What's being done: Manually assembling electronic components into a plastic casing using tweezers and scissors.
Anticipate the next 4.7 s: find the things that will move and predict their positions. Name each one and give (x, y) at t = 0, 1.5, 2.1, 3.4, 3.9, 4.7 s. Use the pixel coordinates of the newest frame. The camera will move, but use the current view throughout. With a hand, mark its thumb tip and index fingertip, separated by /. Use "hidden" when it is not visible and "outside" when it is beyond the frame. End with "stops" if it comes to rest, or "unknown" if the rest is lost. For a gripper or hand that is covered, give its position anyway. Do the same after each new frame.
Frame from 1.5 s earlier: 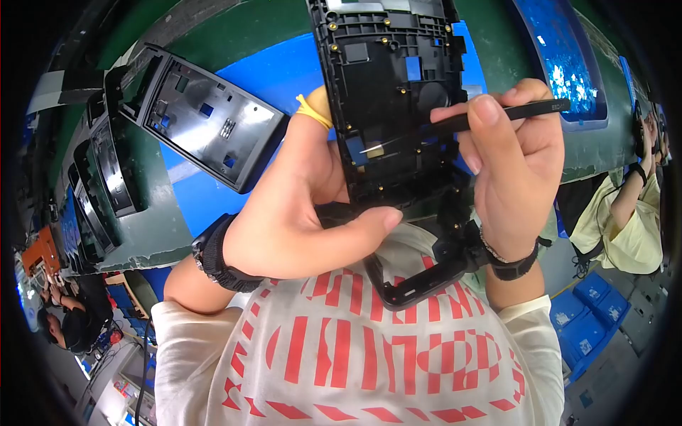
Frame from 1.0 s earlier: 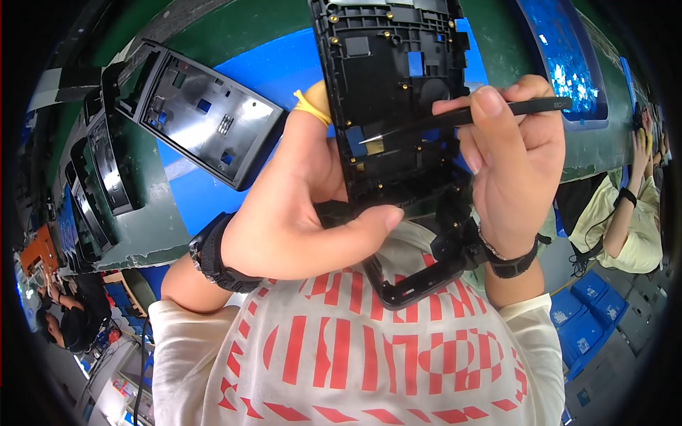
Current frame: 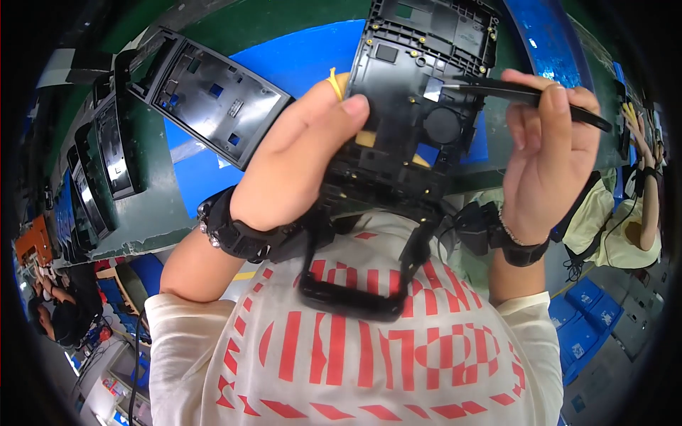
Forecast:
black plastic casing: (403, 138) (388, 253) hidden hidden outside outside
black tweezers: (527, 96) (601, 91) (609, 134) (461, 85) hidden hidden
black plastic casing: hidden hidden outside outside outside (601, 73)
left hand: (365, 104)/(394, 88) (329, 293)/(396, 164) unknown
right hand: (560, 98)/(561, 90) (616, 91)/(600, 79) (603, 116)/(595, 116) (457, 97)/(459, 82) outside (613, 112)/(626, 113)

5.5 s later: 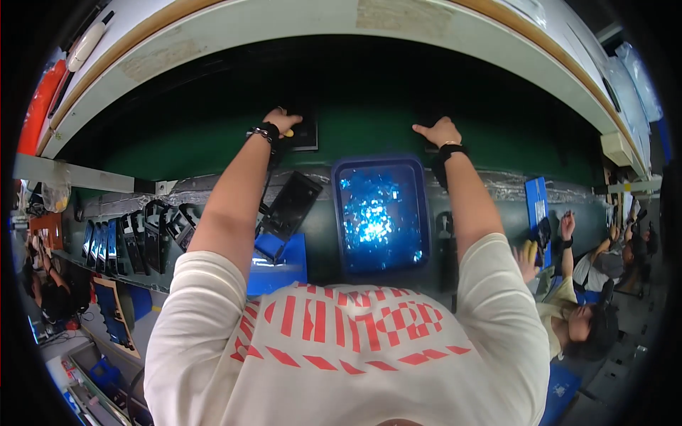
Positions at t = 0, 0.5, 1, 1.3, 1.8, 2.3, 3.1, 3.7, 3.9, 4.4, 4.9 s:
black tweezers: hidden hidden hidden hidden hidden hidden (334, 248) (331, 249) (330, 249) (330, 245) (321, 255)
black plastic casing: (304, 128) (378, 137) (437, 234) (437, 228) stops
black plastic casing: (428, 126) (496, 193) (488, 232) (482, 243) stops
clear backing strip: (260, 256) (260, 256) (260, 256) (260, 256) (260, 256) (280, 263) (279, 259) (282, 258) (281, 258) (283, 256) (265, 261)
left hand: (299, 117)/(287, 116) (364, 139)/(358, 137) (429, 245)/(423, 237) (398, 269)/(399, 252) (237, 283)/(236, 274) (259, 273)/(268, 256) (258, 274)/(263, 254) (263, 270)/(270, 251) (262, 270)/(270, 254) (262, 272)/(269, 263) (252, 263)/(259, 251)
right hand: (421, 130)/(448, 125) (482, 209)/(502, 212) (483, 239)/(494, 247) (444, 260)/(451, 269) (306, 281)/(308, 256) (316, 272)/(319, 253) (287, 275)/(305, 260) (286, 276)/(297, 260) (285, 277)/(296, 260) (285, 270)/(301, 247) (276, 275)/(279, 269)

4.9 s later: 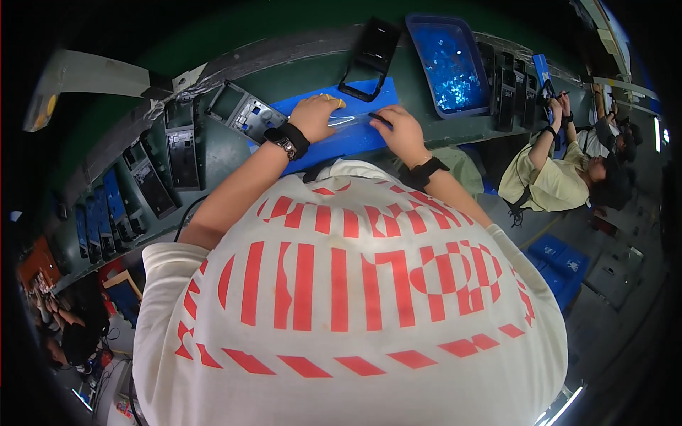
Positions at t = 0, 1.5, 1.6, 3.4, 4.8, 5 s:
black tweezers: (380, 119) hidden hidden (317, 105) hidden hidden
left hand: (333, 126)/(341, 109) (266, 167)/(244, 130) (267, 166)/(245, 128) (263, 246)/(265, 246) unknown
right hand: (375, 126)/(376, 119) (464, 162)/(465, 159) (460, 146)/(462, 141) unknown

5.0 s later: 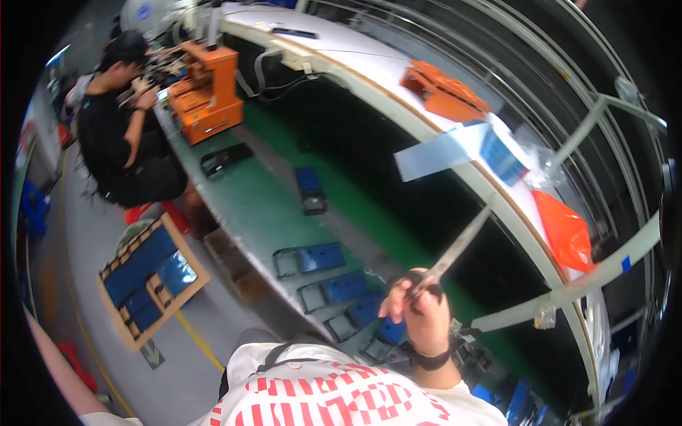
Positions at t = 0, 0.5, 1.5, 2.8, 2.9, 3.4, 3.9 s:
black-handled scissors: (442, 264) (465, 242) (523, 232) (544, 253) (522, 253) (457, 245) (440, 186)
roll of blue sticker film: (501, 154) (501, 154) (504, 158) (507, 156) (507, 156) (499, 135) (493, 126)
right hand: (426, 295)/(405, 284) (434, 246)/(438, 246) (499, 219)/(507, 219) (539, 259)/(521, 244) (517, 259)/(502, 247) (431, 254)/(431, 238) (425, 200)/(427, 205)

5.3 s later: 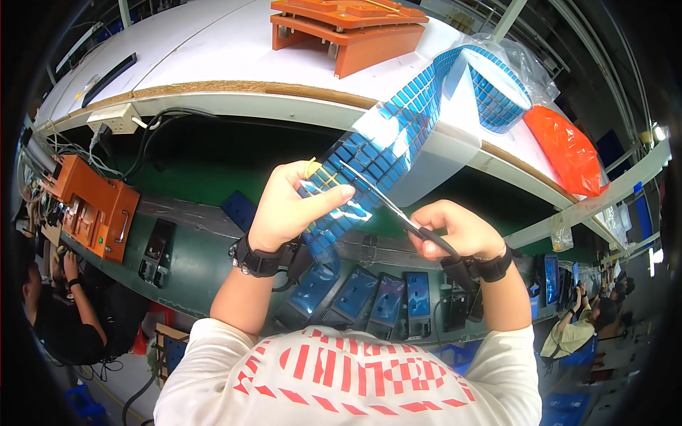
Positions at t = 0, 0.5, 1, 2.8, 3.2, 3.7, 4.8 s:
black-handled scissors: (396, 211) (395, 205) (388, 199) (402, 236) (466, 222) (469, 65) (537, 171)
cut strip of blue sticker film: hidden hidden hidden (248, 289) (264, 313) stops
left hand: (349, 192)/(348, 188) (359, 198)/(359, 190) (366, 208)/(364, 198) (303, 256)/(294, 258) (323, 222)/(317, 206) (364, 177)/(363, 170) (407, 217)/(392, 160)
right hand: (420, 255)/(425, 249) (412, 247)/(416, 243) (407, 239)/(412, 235) (429, 275)/(408, 271) (452, 259)/(445, 248) (468, 86)/(493, 76) (508, 168)/(526, 166)

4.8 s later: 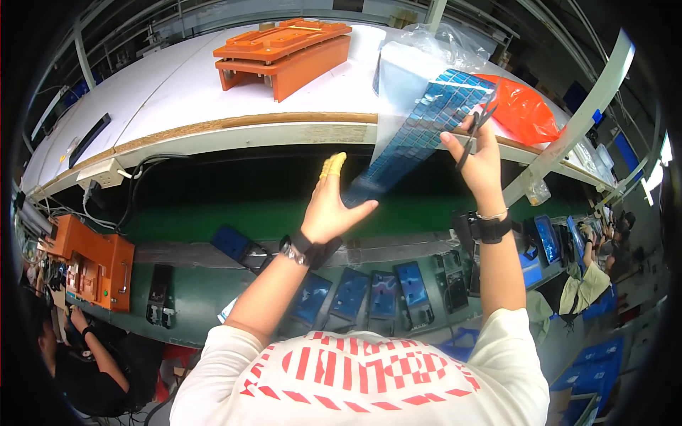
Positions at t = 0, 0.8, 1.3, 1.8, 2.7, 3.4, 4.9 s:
black-handled scissors: (474, 130) (534, 175) (467, 222) (429, 195) (376, 243) (361, 247) (318, 392)
roll of blue sticker film: (416, 77) (415, 81) (416, 82) (420, 94) (415, 82) (412, 85) (329, 321)
left hand: (370, 208)/(344, 160) (409, 249)/(409, 205) (327, 283)/(323, 272) (158, 274)/(153, 235) (331, 305)/(326, 284) (277, 319)/(278, 312) (284, 405)/(279, 395)
right hand: (444, 136)/(464, 130) (491, 166)/(504, 165) (414, 227)/(435, 218) (387, 210)/(398, 203) (369, 232)/(344, 233) (355, 251)/(341, 262) (349, 425)/(351, 405)

